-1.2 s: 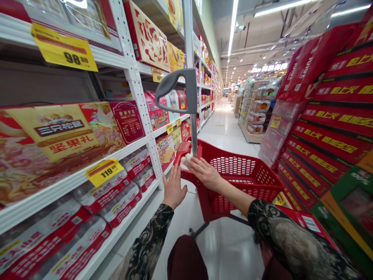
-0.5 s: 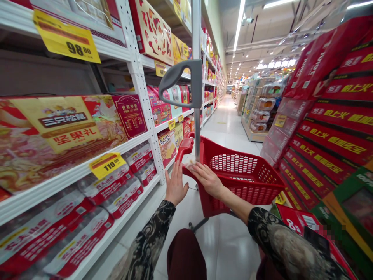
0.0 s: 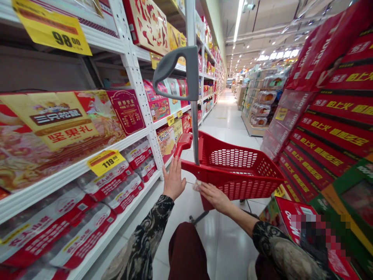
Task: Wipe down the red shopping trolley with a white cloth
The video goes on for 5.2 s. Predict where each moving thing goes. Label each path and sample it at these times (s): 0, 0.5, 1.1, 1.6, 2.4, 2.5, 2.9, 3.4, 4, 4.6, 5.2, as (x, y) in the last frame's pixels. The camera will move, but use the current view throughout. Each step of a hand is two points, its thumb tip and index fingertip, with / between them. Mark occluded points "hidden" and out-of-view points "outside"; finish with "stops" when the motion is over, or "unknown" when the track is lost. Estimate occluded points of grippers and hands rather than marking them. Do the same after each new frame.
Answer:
red shopping trolley: (226, 173) (226, 172) (226, 171) (226, 172) (225, 172) (224, 171) (220, 168) (216, 166) (221, 159) (223, 156) (225, 157)
white cloth: (197, 186) (198, 182) (207, 162) (224, 169) (257, 178) (256, 177) (253, 170) (223, 161) (245, 133) (229, 157) (242, 155)
right hand: (207, 194)/(198, 190) (206, 190)/(198, 185) (213, 177)/(206, 167) (226, 184)/(220, 173) (259, 193)/(252, 179) (262, 194)/(256, 180) (256, 184)/(250, 170) (228, 175)/(221, 161) (243, 153)/(241, 139) (239, 171)/(229, 156) (243, 171)/(236, 157)

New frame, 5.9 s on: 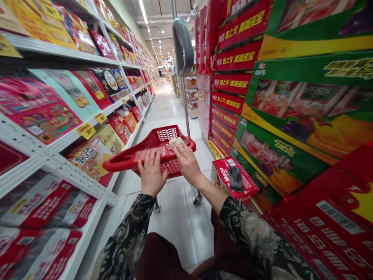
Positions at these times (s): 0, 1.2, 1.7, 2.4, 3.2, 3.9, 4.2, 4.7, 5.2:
white cloth: (175, 143) (178, 141) (180, 140) (170, 141) (166, 151) (154, 151) (164, 150) (152, 151) (145, 155)
left hand: (165, 168)/(160, 151) (167, 167)/(158, 151) (167, 167)/(160, 150) (155, 167)/(153, 149) (168, 156)/(165, 143) (156, 159)/(155, 148) (163, 159)/(164, 148) (153, 159)/(154, 148) (147, 160)/(148, 149)
right hand: (180, 158)/(171, 149) (178, 157)/(172, 149) (183, 155)/(178, 146) (170, 157)/(166, 146) (171, 163)/(165, 150) (179, 160)/(172, 148) unknown

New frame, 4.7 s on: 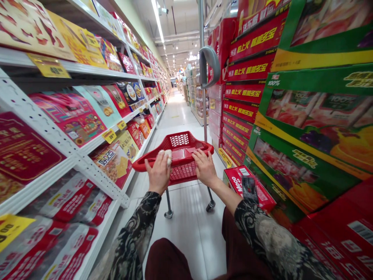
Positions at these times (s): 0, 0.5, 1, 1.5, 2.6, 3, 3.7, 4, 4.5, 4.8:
red shopping trolley: (178, 158) (179, 158) (183, 160) (184, 166) (184, 173) (182, 174) (178, 184) (179, 189) (182, 188) (179, 191)
white cloth: (168, 156) (163, 159) (174, 160) (168, 167) (175, 179) (174, 183) (196, 179) (194, 181) (210, 183) (226, 182)
left hand: (170, 164)/(170, 154) (165, 164)/(166, 154) (170, 169)/(172, 160) (167, 171)/(170, 164) (174, 184)/(176, 173) (172, 184)/(176, 176) (193, 186)/(197, 175) (192, 187)/(195, 176) (208, 184)/(210, 177) (224, 192)/(227, 182)
right hand: (199, 166)/(192, 154) (201, 167)/(194, 154) (201, 164)/(198, 150) (201, 163)/(199, 153) (195, 172)/(188, 165) (199, 173)/(193, 165) (211, 172)/(208, 165) (223, 171)/(218, 158) (226, 167)/(223, 157) (232, 169)/(224, 159)

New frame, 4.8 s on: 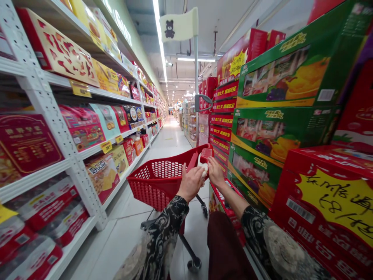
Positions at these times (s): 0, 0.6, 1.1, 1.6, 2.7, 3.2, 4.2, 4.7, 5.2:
red shopping trolley: (169, 180) (169, 191) (168, 191) (168, 187) (167, 179) (163, 179) (166, 180) (166, 180) (167, 183)
white cloth: (203, 169) (187, 178) (176, 182) (169, 184) (141, 185) (184, 171) (188, 169) (187, 178) (193, 169)
left hand: (202, 176)/(205, 170) (186, 182)/(188, 174) (177, 184)/(180, 177) (169, 184)/(171, 179) (141, 188)/(142, 181) (182, 175)/(185, 168) (185, 173)/(188, 166) (187, 178)/(188, 172) (175, 189)/(176, 174)
right hand: (209, 163)/(204, 158) (201, 176)/(197, 174) (198, 186)/(193, 175) (197, 182)/(190, 173) (193, 175)/(189, 166) (199, 168)/(196, 161) (185, 170)/(189, 160) (192, 185)/(184, 173) (196, 179)/(188, 176)

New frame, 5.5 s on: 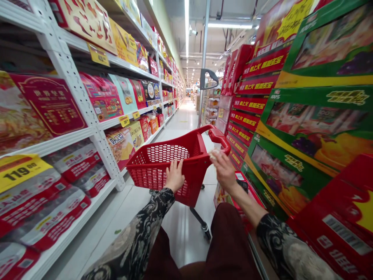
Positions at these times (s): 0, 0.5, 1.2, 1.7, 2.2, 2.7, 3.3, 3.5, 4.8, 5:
white cloth: (213, 154) (196, 181) (193, 181) (196, 177) (197, 164) (199, 151) (192, 157) (188, 165) (180, 157) (178, 165)
left hand: (181, 175)/(182, 160) (180, 178)/(182, 161) (176, 180)/(182, 165) (178, 182)/(181, 165) (177, 182)/(181, 165) (171, 180)/(174, 163) (172, 181)/(175, 164) (173, 180)/(176, 164) (163, 175)/(167, 161) (164, 173)/(168, 161)
right hand: (217, 165)/(209, 158) (197, 189)/(192, 186) (195, 188)/(189, 185) (198, 186)/(191, 182) (199, 176)/(192, 171) (200, 163)/(192, 156) (193, 170)/(185, 165) (188, 174)/(182, 170) (180, 168)/(174, 164) (179, 175)/(173, 172)

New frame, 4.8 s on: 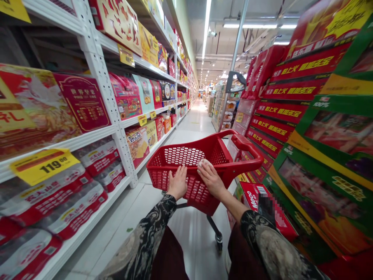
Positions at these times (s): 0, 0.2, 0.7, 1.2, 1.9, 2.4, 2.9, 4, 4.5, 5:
white cloth: (203, 165) (199, 173) (190, 171) (193, 178) (185, 177) (180, 170) (174, 166) (151, 184) (165, 182) (182, 176)
left hand: (183, 182)/(187, 167) (184, 180)/(188, 167) (171, 181)/(175, 166) (173, 182)/(177, 167) (172, 181)/(177, 167) (162, 182)/(167, 167) (156, 180)/(160, 166) (146, 176)/(154, 166) (149, 176)/(157, 168) (165, 179)/(172, 169)
right hand: (203, 177)/(196, 172) (200, 184)/(193, 180) (190, 181)/(184, 176) (196, 187)/(190, 183) (186, 188)/(180, 183) (181, 183)/(176, 179) (174, 180)/(168, 177) (153, 193)/(149, 191) (168, 192)/(163, 189) (184, 188)/(178, 183)

